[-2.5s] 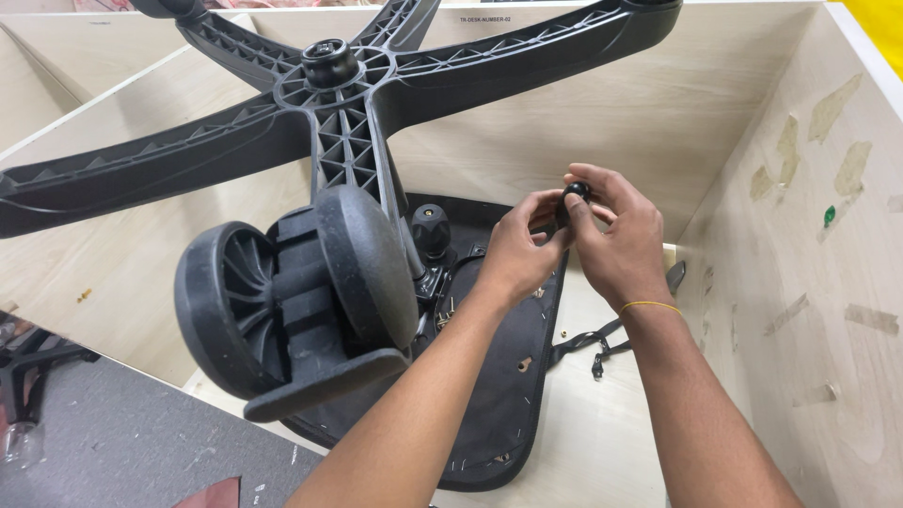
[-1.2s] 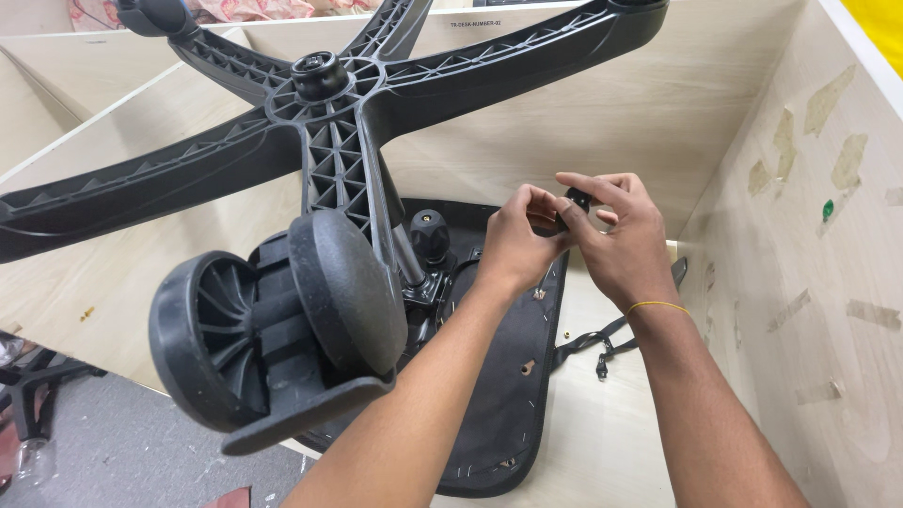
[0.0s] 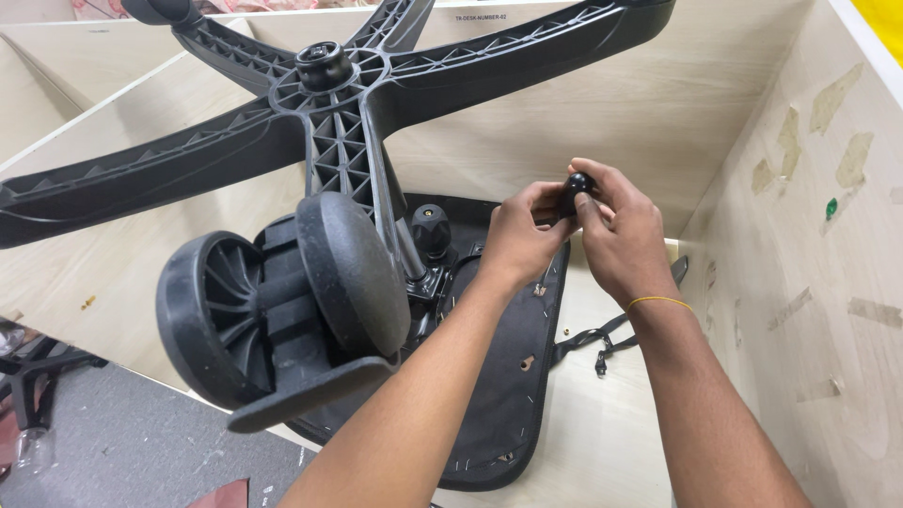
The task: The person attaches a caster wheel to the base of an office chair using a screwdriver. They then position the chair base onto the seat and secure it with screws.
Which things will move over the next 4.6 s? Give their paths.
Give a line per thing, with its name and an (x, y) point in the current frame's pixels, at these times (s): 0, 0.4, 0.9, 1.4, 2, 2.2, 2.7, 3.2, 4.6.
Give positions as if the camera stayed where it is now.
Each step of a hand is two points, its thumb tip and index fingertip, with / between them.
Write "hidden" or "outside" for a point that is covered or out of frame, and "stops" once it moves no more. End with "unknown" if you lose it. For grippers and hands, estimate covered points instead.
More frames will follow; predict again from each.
left hand: (581, 218)/(568, 190) (582, 217)/(573, 187) (584, 223)/(568, 197) (577, 221)/(567, 193) (579, 219)/(564, 187) (581, 223)/(561, 189) (582, 234)/(560, 204) (581, 231)/(567, 199) (580, 217)/(551, 204)
right hand: (574, 189)/(570, 155) (576, 192)/(572, 158) (581, 195)/(573, 160) (568, 198)/(570, 166) (568, 200)/(569, 166) (565, 203)/(567, 173) (561, 198)/(563, 172) (568, 198)/(562, 165) (558, 197)/(561, 165)

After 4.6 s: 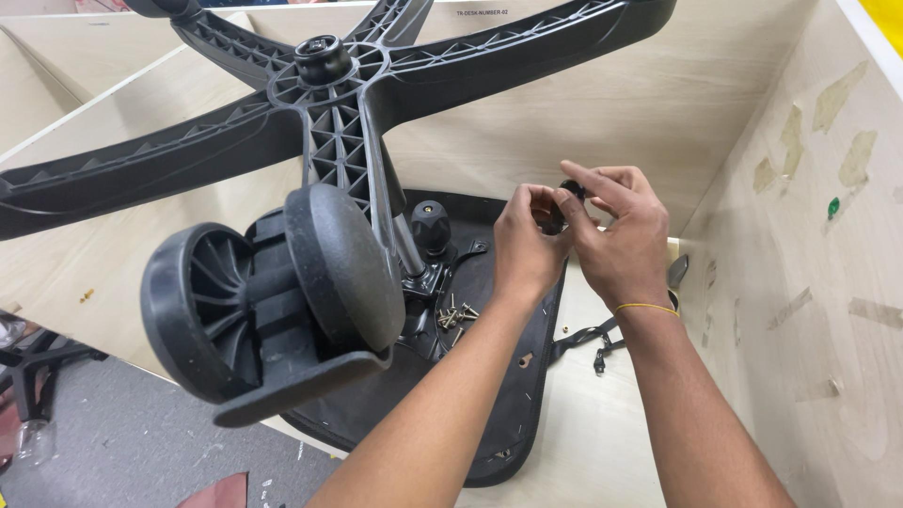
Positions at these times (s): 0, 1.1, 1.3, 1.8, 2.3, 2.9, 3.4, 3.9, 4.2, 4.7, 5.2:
black-handled screwdriver: (562, 207) (577, 203) (577, 202) (586, 205) (575, 203) (571, 208) (570, 209) (562, 201) stops
left hand: (585, 215)/(556, 201) (589, 219)/(573, 194) (590, 219)/(574, 195) (596, 222)/(578, 197) (585, 225)/(568, 201) (585, 232)/(560, 209) (578, 219)/(569, 187) (579, 204)/(559, 183) (574, 207)/(557, 184) (572, 207)/(563, 182) (573, 205)/(565, 178)
right hand: (563, 195)/(566, 162) (585, 193)/(584, 153) (578, 194)/(579, 160) (576, 189)/(582, 156) (569, 200)/(574, 165) (565, 201)/(564, 169) (576, 214)/(571, 177) (573, 200)/(575, 163) (569, 203)/(573, 169) (570, 201)/(577, 172) (570, 199)/(581, 172)

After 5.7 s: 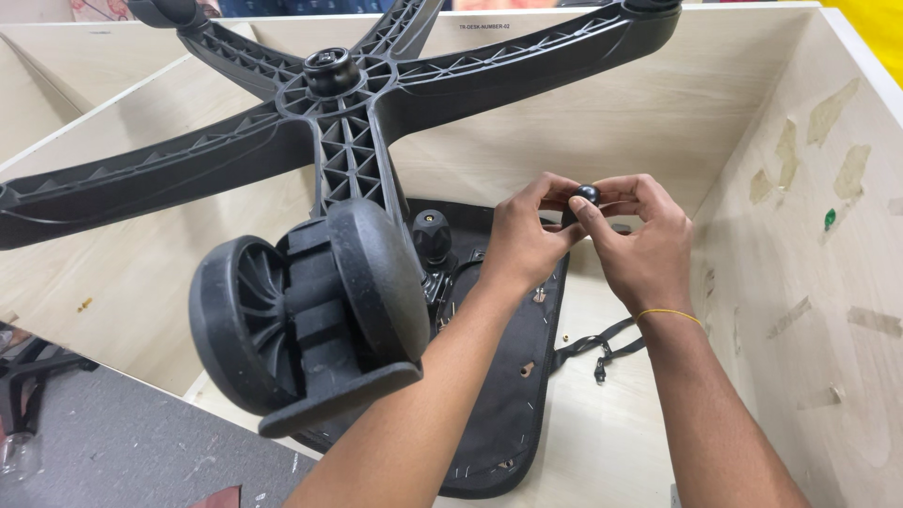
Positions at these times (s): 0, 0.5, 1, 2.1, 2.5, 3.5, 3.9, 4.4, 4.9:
left hand: (595, 224)/(580, 197) (587, 232)/(588, 187) (599, 225)/(581, 195) (598, 221)/(593, 183) (595, 224)/(575, 196) (596, 224)/(580, 197) (595, 220)/(577, 198) (593, 219)/(572, 194) (603, 222)/(585, 191)
right hand: (574, 204)/(594, 199) (576, 208)/(595, 200) (587, 207)/(591, 183) (589, 206)/(593, 181) (578, 207)/(588, 181) (573, 204)/(587, 172) (585, 201)/(592, 165) (585, 203)/(591, 169) (590, 200)/(594, 160)

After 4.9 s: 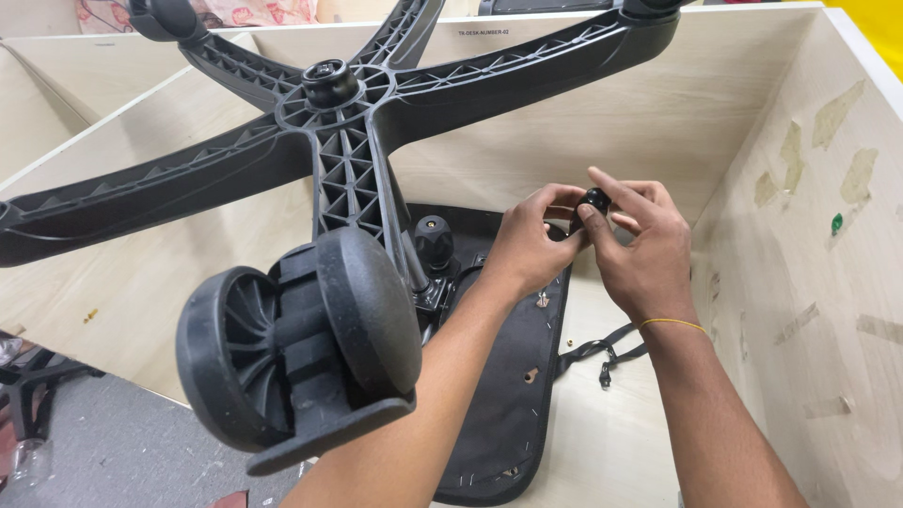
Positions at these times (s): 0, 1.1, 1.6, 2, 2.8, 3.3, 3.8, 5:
black-handled screwdriver: (584, 216) (504, 316) (503, 357) (505, 368) (509, 371) (509, 369) (508, 366) hidden
left hand: (600, 231)/(582, 201) (500, 260)/(491, 250) (483, 306)/(478, 306) (482, 321)/(475, 317) (487, 322)/(484, 317) (486, 321)/(488, 319) (486, 318)/(485, 316) (448, 335)/(446, 330)
right hand: (587, 210)/(591, 170) (537, 295)/(548, 285) (533, 298)/(537, 290) (527, 309)/(541, 290) (528, 298)/(544, 294) (542, 296)/(536, 282) (536, 299)/(531, 293) (468, 332)/(466, 327)

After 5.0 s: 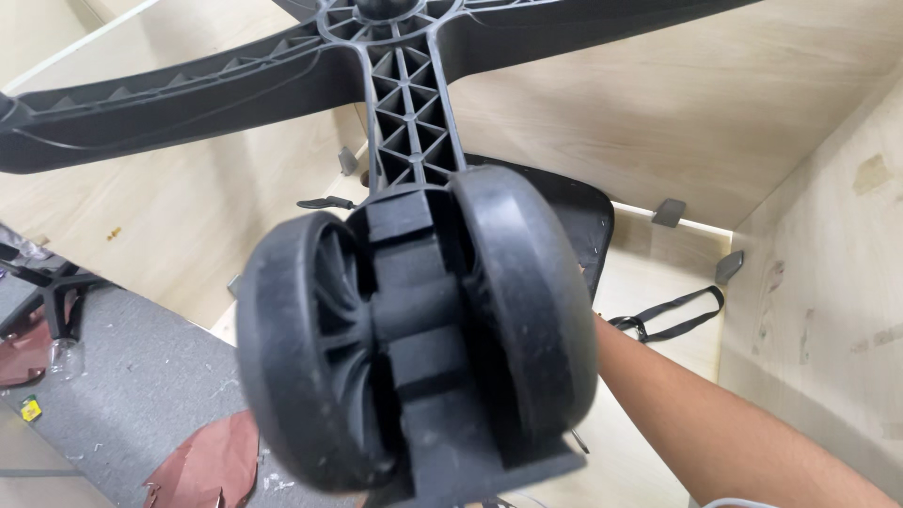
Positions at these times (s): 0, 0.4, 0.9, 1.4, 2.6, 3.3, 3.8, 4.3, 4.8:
black-handled screwdriver: hidden (501, 372) (473, 420) (425, 452) (333, 266) (363, 313) stops
five-leg chair base with casters and column: (409, 99) (409, 99) (409, 99) (409, 99) (409, 99) (364, 106) (394, 109) (399, 94) (436, 56)
left hand: (472, 303)/(470, 297) (452, 318)/(457, 315) (417, 364)/(417, 353) (362, 403)/(368, 391) (342, 233)/(327, 231) (380, 240)/(360, 233) (346, 239)/(349, 234) (319, 220)/(325, 214) (305, 177)/(315, 161)
right hand: (494, 303)/(493, 297) (533, 285)/(533, 276) (535, 318)/(521, 303) (532, 343)/(524, 315) (426, 194)/(429, 177) (415, 128)/(448, 134) (434, 113)/(463, 117) (444, 84)/(468, 80) (482, 90)/(483, 68)

